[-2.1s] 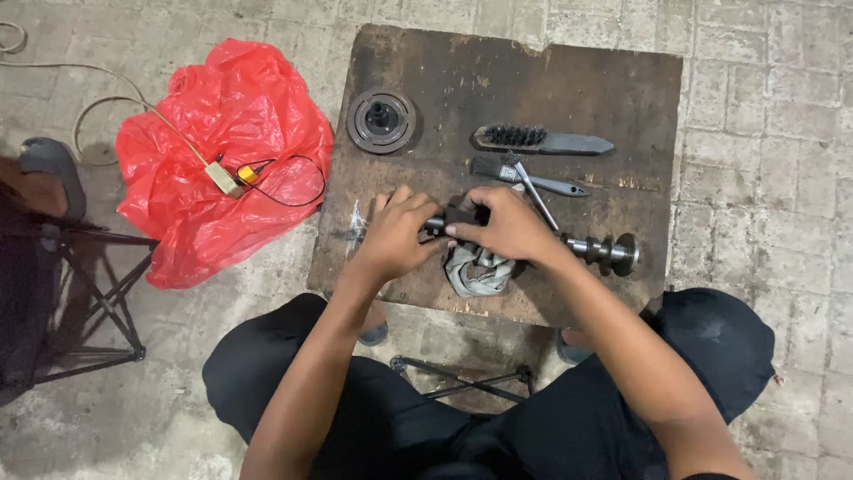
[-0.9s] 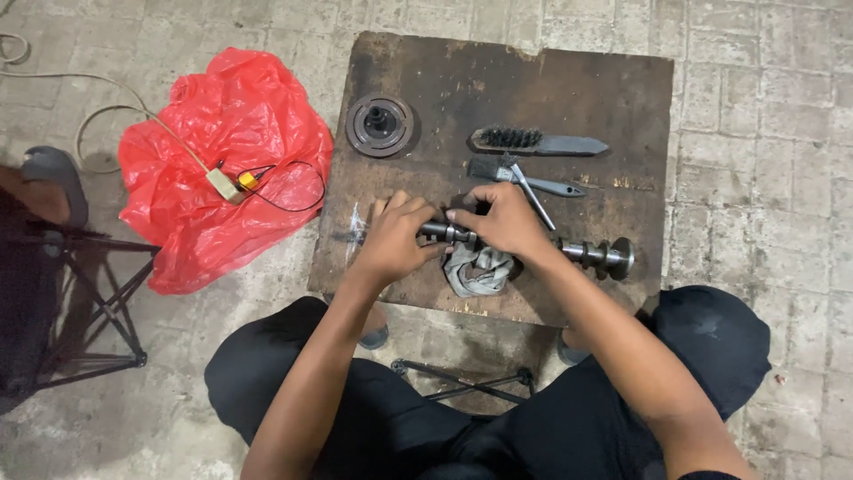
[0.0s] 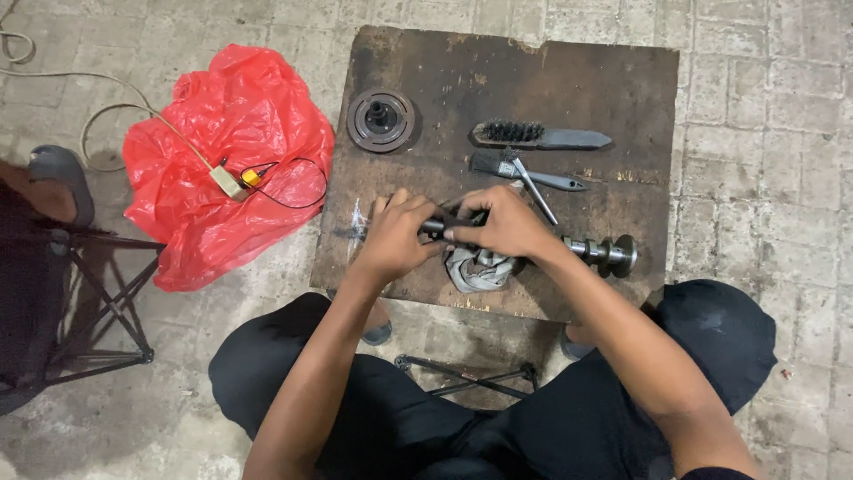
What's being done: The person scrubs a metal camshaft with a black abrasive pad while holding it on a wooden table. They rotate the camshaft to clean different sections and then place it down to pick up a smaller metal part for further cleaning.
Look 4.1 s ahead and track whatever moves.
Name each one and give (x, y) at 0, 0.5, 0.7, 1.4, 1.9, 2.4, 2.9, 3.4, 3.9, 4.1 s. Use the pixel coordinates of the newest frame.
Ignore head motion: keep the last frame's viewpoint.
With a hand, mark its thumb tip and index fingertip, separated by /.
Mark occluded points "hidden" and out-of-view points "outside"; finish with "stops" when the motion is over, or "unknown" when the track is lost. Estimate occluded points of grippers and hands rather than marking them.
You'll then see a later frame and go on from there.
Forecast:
black abrasive pad: (461, 220) (461, 220) (461, 221) (460, 208) (460, 210) (461, 207) (462, 203) (512, 153) (466, 211) (460, 214)
right hand: (449, 235)/(458, 234) (450, 240)/(462, 238) (450, 241)/(463, 237) (457, 226)/(469, 219) (452, 233)/(464, 225) (450, 225)/(458, 221) (452, 216)/(467, 219) (497, 160)/(507, 168) (459, 219)/(465, 220) (456, 228)/(467, 227)

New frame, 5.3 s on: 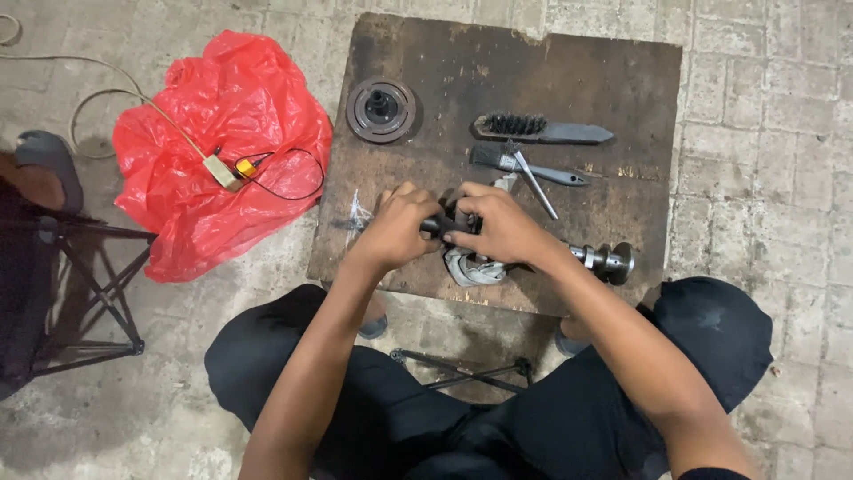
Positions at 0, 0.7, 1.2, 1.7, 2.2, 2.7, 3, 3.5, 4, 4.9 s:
metal camshaft: (508, 243) (504, 242) (506, 241) (508, 241) (509, 241) (512, 240) (511, 241) (511, 238) (504, 232) (526, 212)
black abrasive pad: (457, 224) (486, 164) (489, 212) (486, 208) (489, 207) (479, 227) (473, 224) (481, 212) (479, 200) (507, 200)
left hand: (441, 246)/(440, 219) (447, 248)/(444, 221) (453, 239)/(456, 217) (454, 241)/(450, 223) (453, 242)/(448, 222) (458, 249)/(444, 232) (461, 250)/(441, 235) (458, 243)/(450, 226) (420, 250)/(425, 211) (436, 218)/(438, 221)
right hand: (451, 240)/(466, 231) (472, 182)/(482, 190) (479, 231)/(493, 230) (477, 221)/(491, 226) (479, 220)/(493, 222) (472, 237)/(481, 233) (469, 246)/(480, 242) (472, 217)/(485, 229) (470, 208)/(477, 210) (489, 191)/(491, 202)

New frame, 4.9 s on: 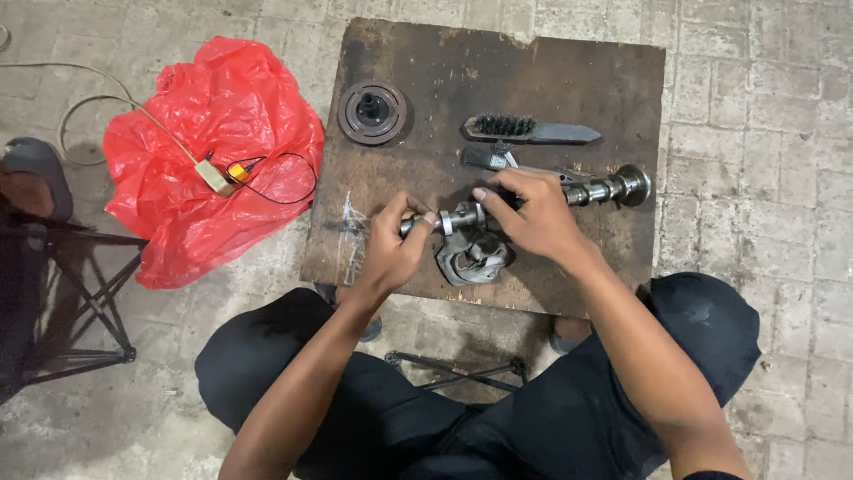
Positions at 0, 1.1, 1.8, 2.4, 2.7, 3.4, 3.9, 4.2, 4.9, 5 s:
black abrasive pad: (498, 195) (470, 197) (439, 220) (436, 205) (436, 204) (430, 215) (431, 214) (432, 218) (434, 218) (436, 205)
left hand: (429, 215)/(431, 217) (425, 244)/(412, 224) (440, 240)/(412, 223) (431, 241)/(413, 223) (435, 241)/(413, 222) (431, 235)/(411, 224) (430, 243)/(412, 223) stops
right hand: (480, 187)/(482, 198) (459, 199)/(463, 198) (432, 233)/(431, 230) (433, 215)/(442, 217) (433, 213)/(438, 215) (425, 227)/(432, 219) (428, 231)/(432, 220) (426, 235)/(428, 217) (424, 235)/(436, 222) (422, 221)/(441, 217)

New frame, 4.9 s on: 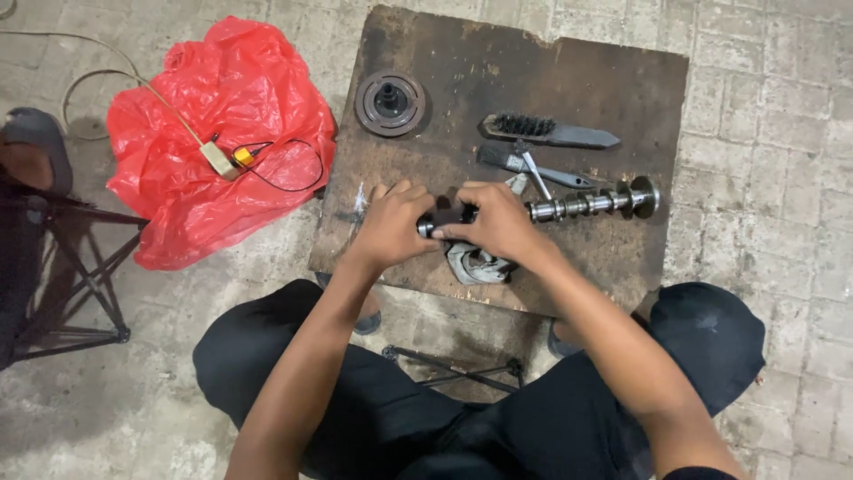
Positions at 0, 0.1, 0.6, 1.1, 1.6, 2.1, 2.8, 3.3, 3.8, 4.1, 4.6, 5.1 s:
right hand: (438, 234)/(452, 222) (437, 220)/(456, 217) (444, 236)/(463, 230) (443, 239)/(444, 220) (447, 239)/(448, 229) (446, 224)/(445, 226) (446, 236)/(447, 216) (441, 219)/(442, 213) (445, 217)/(447, 211) (444, 220)/(450, 219) (444, 238)/(461, 228) (441, 238)/(459, 227)

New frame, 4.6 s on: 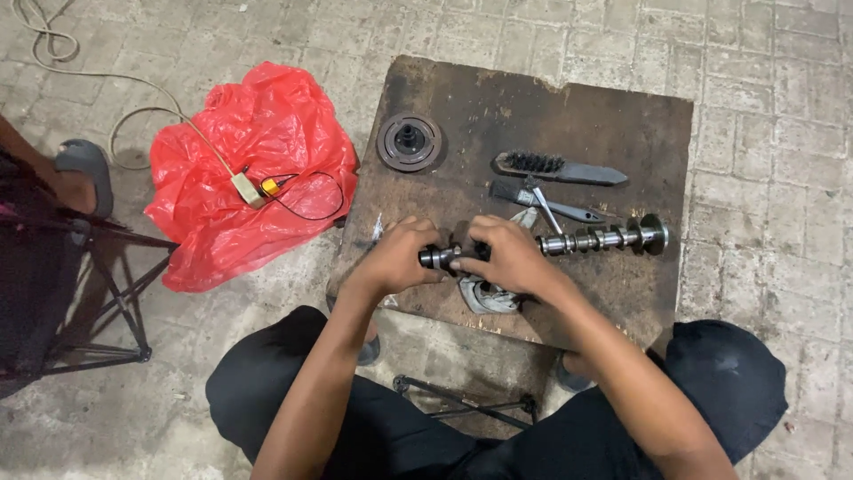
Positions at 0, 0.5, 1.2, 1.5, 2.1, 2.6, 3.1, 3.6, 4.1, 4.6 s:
black abrasive pad: (467, 245) (469, 244) (468, 234) (467, 237) (467, 249) (472, 240) (470, 236) (469, 234) (487, 221) (484, 219)
right hand: (459, 267)/(476, 257) (457, 266)/(474, 256) (461, 241)/(473, 245) (459, 252)/(473, 250) (461, 263)/(476, 256) (459, 256)/(470, 252) (462, 246)/(475, 245) (462, 246)/(479, 246) (476, 215)/(484, 222) (474, 219)/(479, 221)

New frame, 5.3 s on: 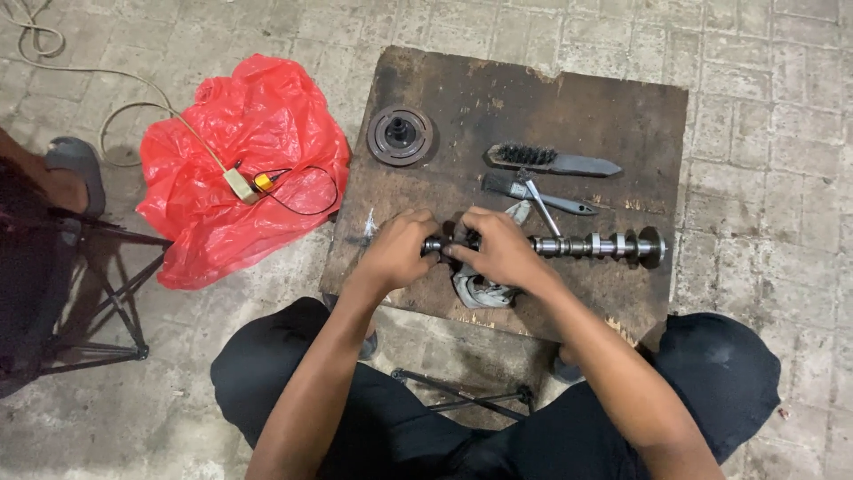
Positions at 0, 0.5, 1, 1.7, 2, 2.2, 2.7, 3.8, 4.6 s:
left hand: (438, 254)/(434, 245) (438, 254)/(433, 245) (436, 249)/(436, 236) (437, 253)/(446, 230) (434, 252)/(437, 237) stops

